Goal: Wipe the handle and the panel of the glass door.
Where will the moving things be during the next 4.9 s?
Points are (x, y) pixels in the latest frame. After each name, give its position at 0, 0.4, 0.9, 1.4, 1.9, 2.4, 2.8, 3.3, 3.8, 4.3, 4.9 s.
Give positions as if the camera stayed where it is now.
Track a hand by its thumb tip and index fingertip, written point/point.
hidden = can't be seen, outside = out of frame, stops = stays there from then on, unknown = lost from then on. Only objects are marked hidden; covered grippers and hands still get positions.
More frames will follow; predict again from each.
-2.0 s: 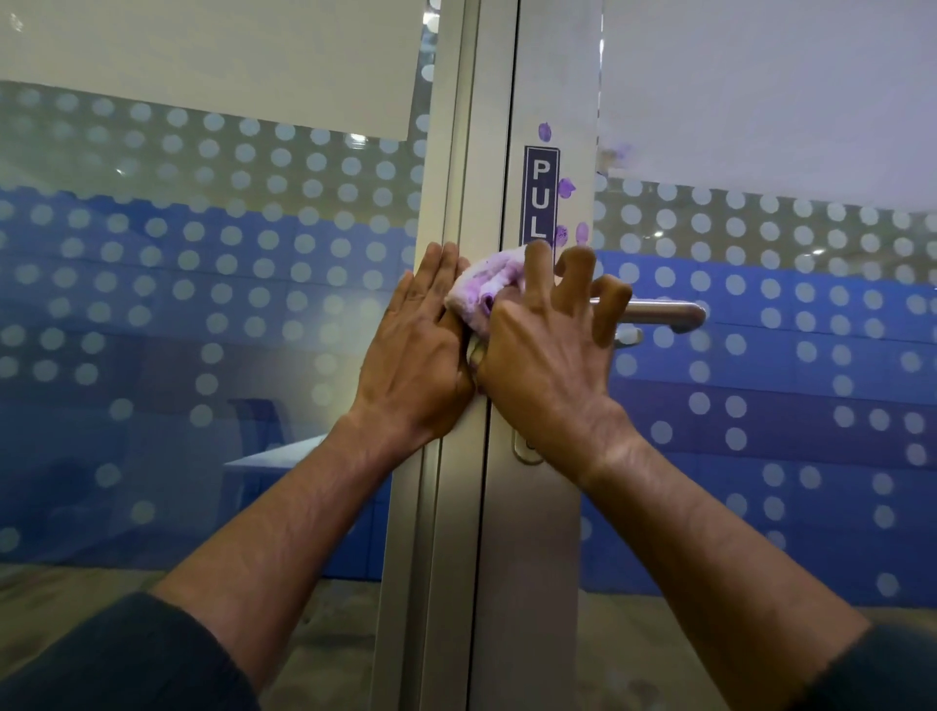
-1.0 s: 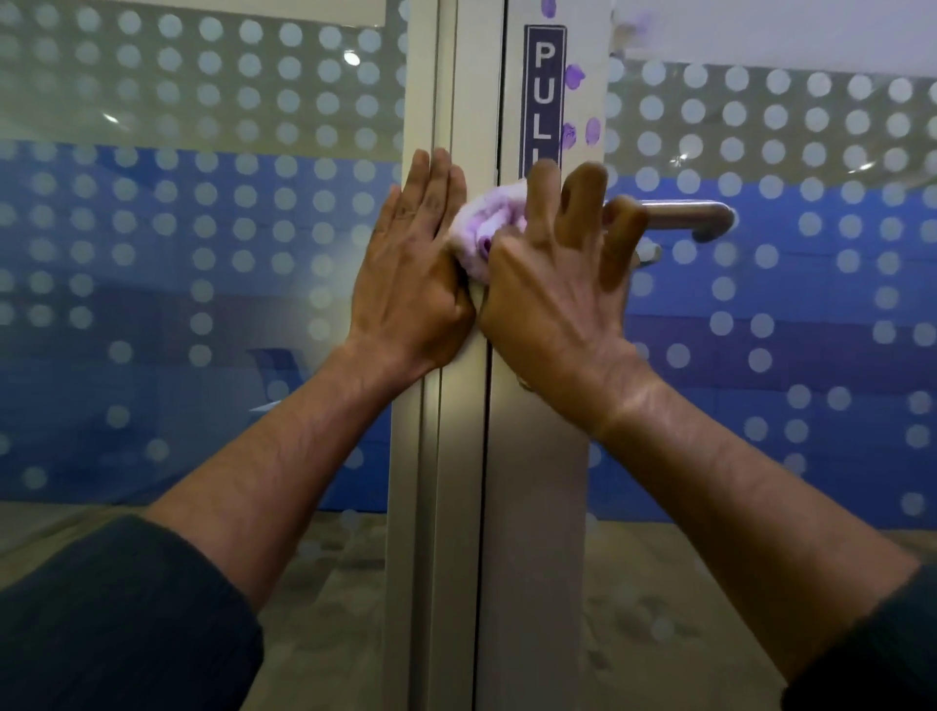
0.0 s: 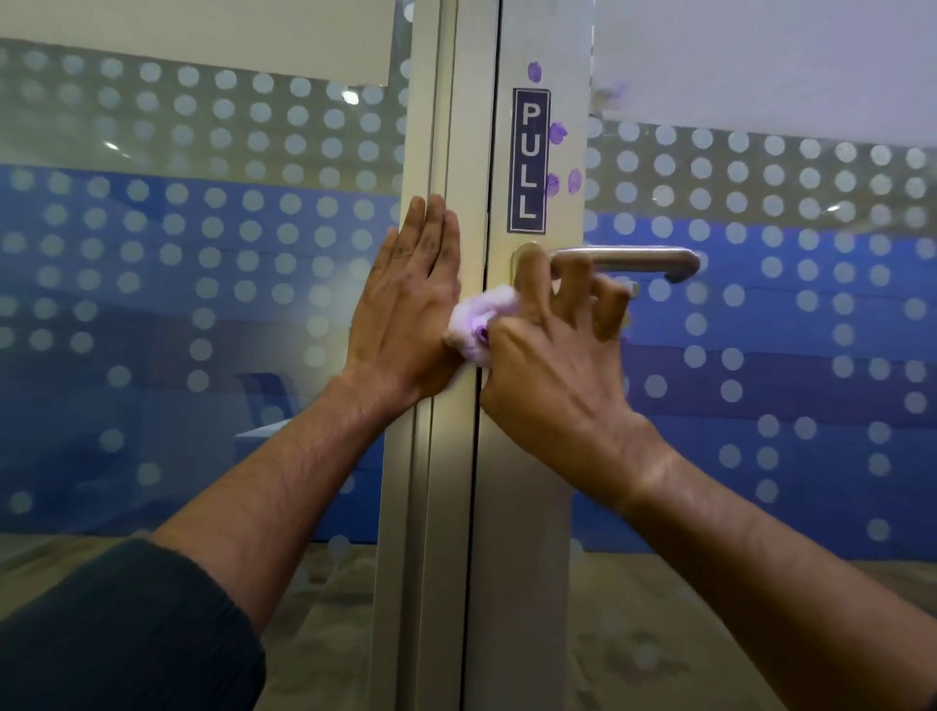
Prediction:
white and purple cloth: (480, 323) (694, 324) (620, 372) (541, 456) (679, 401) (495, 337) (521, 346) (570, 328) (526, 406) (633, 380) (593, 334)
left hand: (486, 297)/(447, 206) (448, 289)/(445, 202) (451, 285)/(445, 202) (451, 282)/(445, 201) (449, 287)/(445, 202) (457, 285)/(446, 204) (451, 283)/(446, 202) stops
right hand: (497, 344)/(499, 313) (720, 295)/(695, 270) (625, 360)/(608, 319) (555, 510)/(560, 490) (687, 359)/(674, 305) (513, 380)/(507, 345) (531, 355)/(516, 332) (584, 348)/(565, 326) (537, 439)/(516, 391) (622, 407)/(607, 391) (603, 347)/(603, 324)

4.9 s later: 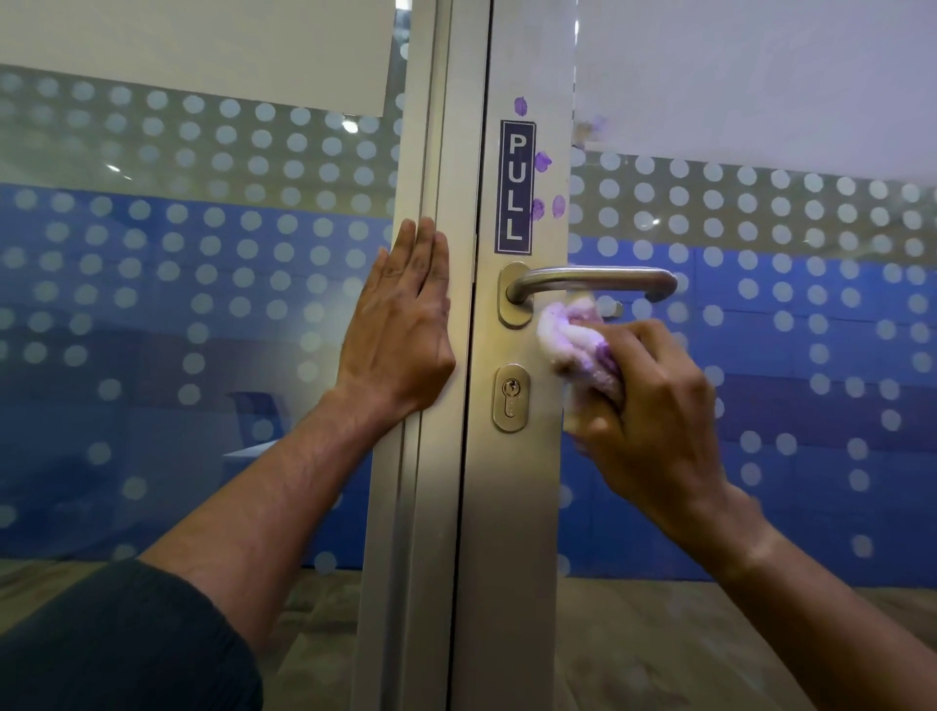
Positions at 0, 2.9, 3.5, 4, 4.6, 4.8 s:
white and purple cloth: (577, 349) hidden (533, 114) (533, 152) (528, 126) (525, 147)

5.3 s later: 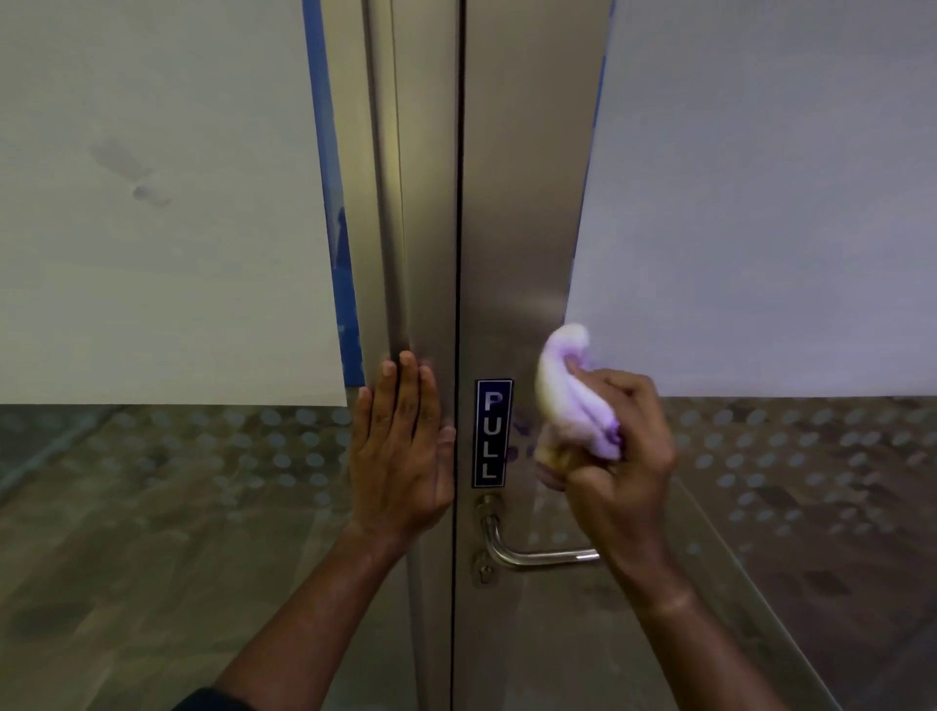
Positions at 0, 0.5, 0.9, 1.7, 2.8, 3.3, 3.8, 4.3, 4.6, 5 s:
white and purple cloth: (574, 405) (569, 467) (537, 451) (490, 433) (499, 420) (506, 436) (522, 451) (631, 507) (555, 510) (550, 479)
right hand: (567, 435)/(556, 375) (565, 497)/(568, 444) (508, 479)/(540, 436) (490, 443)/(489, 400) (505, 429)/(501, 387) (505, 445)/(499, 406) (526, 473)/(515, 426) (613, 496)/(639, 477) (549, 518)/(563, 506) (530, 510)/(559, 452)

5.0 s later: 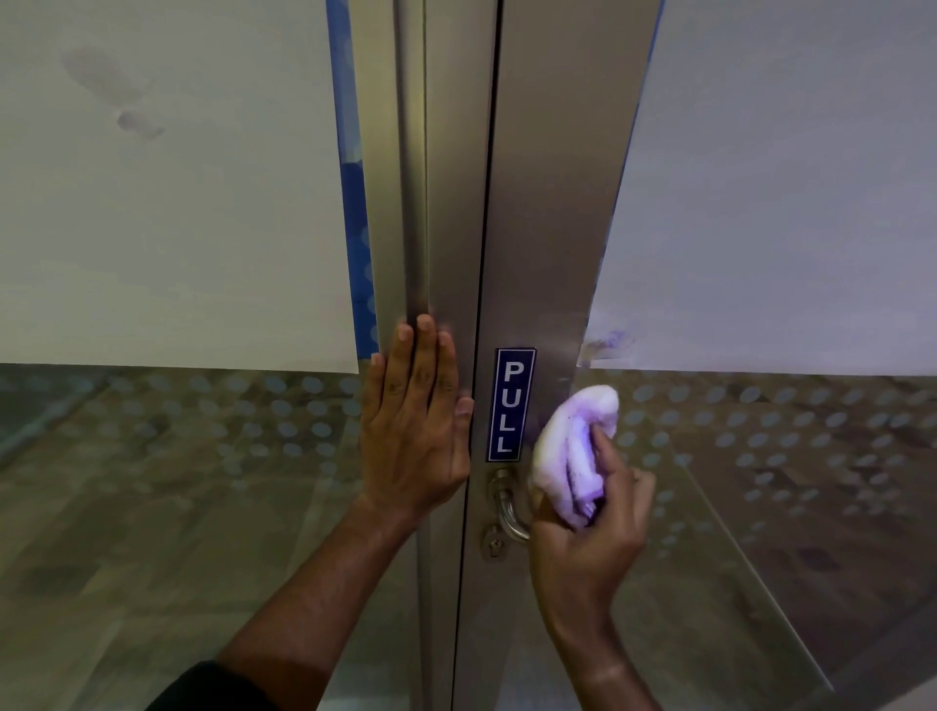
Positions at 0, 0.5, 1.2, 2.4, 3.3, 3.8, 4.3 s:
white and purple cloth: (572, 454) (535, 445) (558, 437) (552, 435) (555, 409) (554, 412) (554, 432)
right hand: (551, 486)/(583, 426) (525, 477)/(534, 427) (538, 459)/(535, 412) (530, 478)/(536, 407) (536, 447)/(541, 379) (537, 444)/(535, 382) (532, 464)/(529, 404)

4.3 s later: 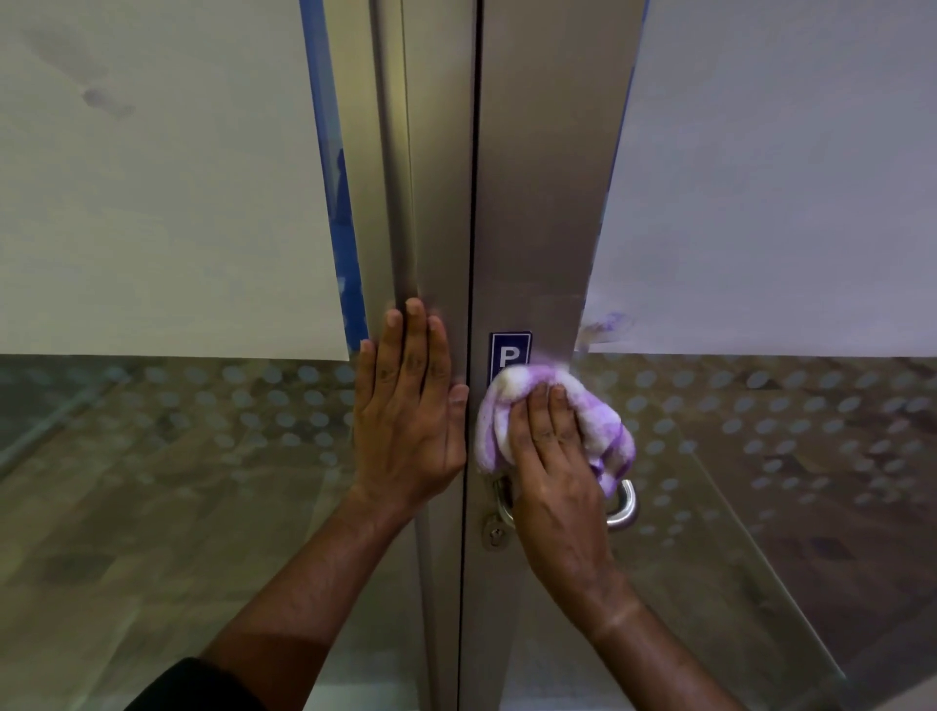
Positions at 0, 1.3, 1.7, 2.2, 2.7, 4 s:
white and purple cloth: (552, 419) (510, 448) (514, 442) (640, 440) (541, 438) (542, 430)
right hand: (530, 452)/(526, 391) (450, 502)/(522, 421) (520, 488)/(535, 419) (647, 432)/(664, 424) (545, 479)/(554, 445) (544, 457)/(526, 405)

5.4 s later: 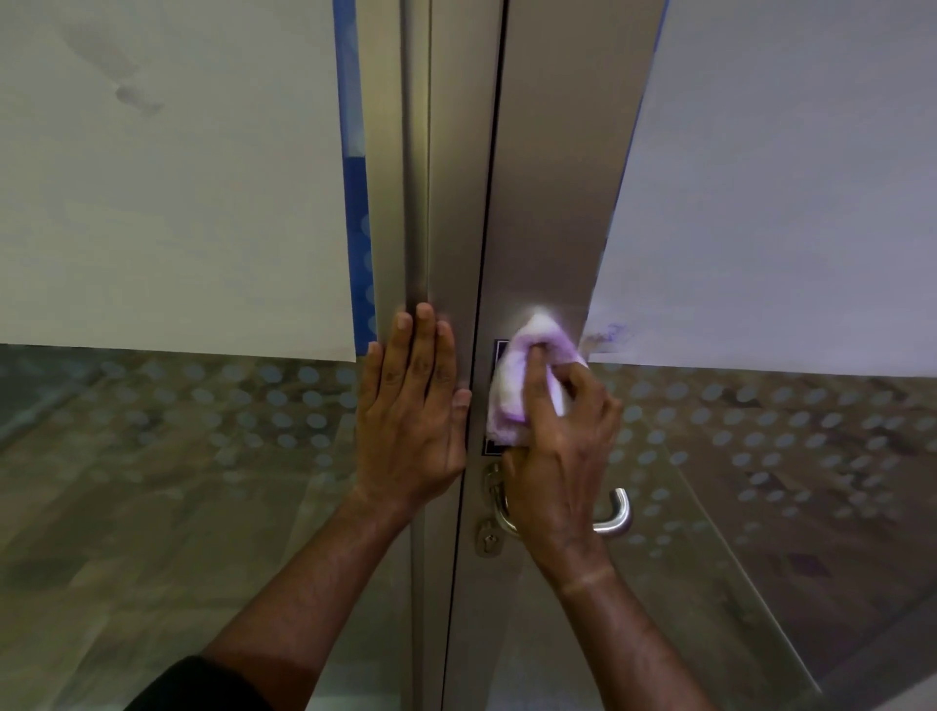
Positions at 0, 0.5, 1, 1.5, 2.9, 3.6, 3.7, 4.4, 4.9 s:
white and purple cloth: (533, 378) (537, 385) (551, 372) (535, 377) (554, 383) (568, 370) (565, 368) (659, 439) (533, 437)
right hand: (528, 419)/(539, 341) (530, 408)/(533, 354) (542, 404)/(543, 342) (524, 400)/(510, 342) (549, 407)/(531, 358) (573, 398)/(563, 341) (562, 390)/(557, 334) (665, 474)/(666, 436) (525, 491)/(537, 431)

